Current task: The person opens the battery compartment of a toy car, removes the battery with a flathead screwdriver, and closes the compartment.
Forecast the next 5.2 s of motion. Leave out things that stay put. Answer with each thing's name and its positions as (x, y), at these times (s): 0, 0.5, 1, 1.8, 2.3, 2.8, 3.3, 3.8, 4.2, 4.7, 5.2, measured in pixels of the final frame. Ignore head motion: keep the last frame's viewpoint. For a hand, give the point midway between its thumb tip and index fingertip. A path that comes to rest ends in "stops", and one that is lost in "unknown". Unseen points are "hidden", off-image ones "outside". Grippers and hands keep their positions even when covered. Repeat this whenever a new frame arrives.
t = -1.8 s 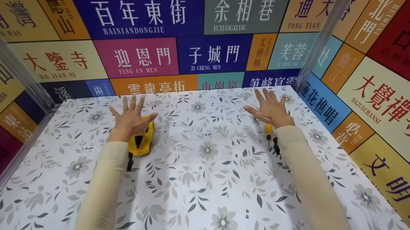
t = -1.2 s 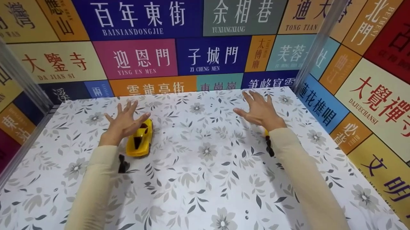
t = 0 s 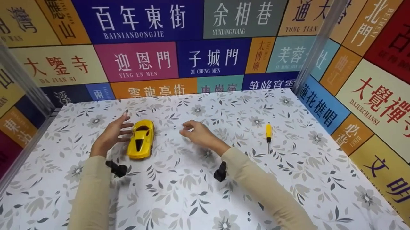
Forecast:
yellow toy car: (141, 139) (141, 139) (141, 141) (154, 139) (164, 139) (174, 134) (186, 128) (195, 123) (203, 124) (208, 122) (209, 122)
left hand: (134, 112) (135, 121) (136, 125) (146, 123) (152, 121) (158, 119) (168, 118) (177, 117) (183, 118) (187, 120) (190, 118)
right hand: (186, 125) (165, 138) (158, 143) (167, 143) (182, 140) (195, 134) (209, 128) (218, 126) (228, 122) (236, 118) (238, 115)

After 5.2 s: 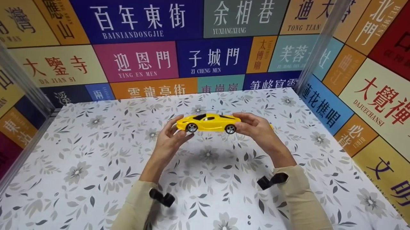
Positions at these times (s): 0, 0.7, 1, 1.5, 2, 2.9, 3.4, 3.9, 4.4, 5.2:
yellow toy car: (209, 123) (206, 125) (202, 126) (200, 139) (203, 136) (205, 129) (209, 134) (210, 137) stops
black battery cover: hidden (207, 127) (203, 128) (200, 139) (203, 137) (206, 130) (209, 135) (209, 136) (210, 136) (226, 120)
left hand: (189, 119) (189, 121) (185, 119) (188, 120) (189, 118) (198, 125) (202, 129) (203, 131) (202, 131) (204, 137)
right hand: (238, 117) (234, 119) (231, 120) (218, 135) (219, 133) (221, 127) (220, 126) (220, 129) (221, 128) (240, 114)

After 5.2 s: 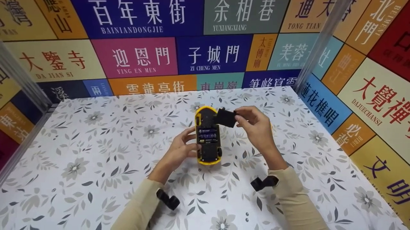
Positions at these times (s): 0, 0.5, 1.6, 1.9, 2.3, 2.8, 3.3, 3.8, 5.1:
yellow toy car: (208, 135) (208, 141) (208, 145) stops
black battery cover: (225, 118) (239, 111) (234, 127) stops
yellow-handled screwdriver: (268, 134) (268, 134) (268, 134) (268, 134) (268, 134) (267, 135) (262, 128) (248, 120) (230, 130)
purple battery: (208, 131) (207, 136) (208, 141) stops
left hand: (203, 134) (204, 138) (204, 143) stops
right hand: (240, 111) (251, 104) (248, 118) (257, 115) (269, 120) (271, 124) (269, 116) (255, 107) (238, 122)

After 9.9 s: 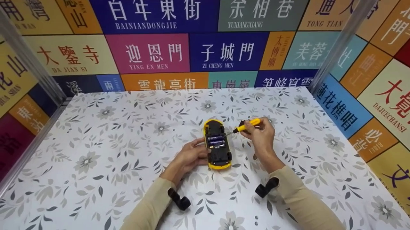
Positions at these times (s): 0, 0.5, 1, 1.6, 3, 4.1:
yellow-handled screwdriver: (242, 128) (249, 123) (271, 118) (283, 120) (288, 134) hidden
right hand: (251, 119) (259, 114) (281, 104) (290, 106) (291, 123) (257, 118)

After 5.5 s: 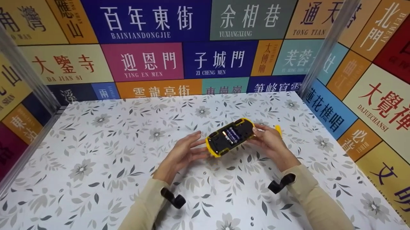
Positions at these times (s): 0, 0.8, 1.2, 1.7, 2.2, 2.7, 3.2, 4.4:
yellow toy car: (231, 137) (223, 140) (221, 140) (219, 143) (219, 147) stops
purple battery: (234, 134) (227, 138) (225, 138) (223, 141) (223, 145) hidden hidden (224, 139)
left hand: (205, 130) (205, 136) (203, 137) (202, 140) (203, 142) stops
right hand: (257, 124) (252, 133) (244, 126) (220, 137) (218, 144) (218, 143) (218, 149) (229, 132)

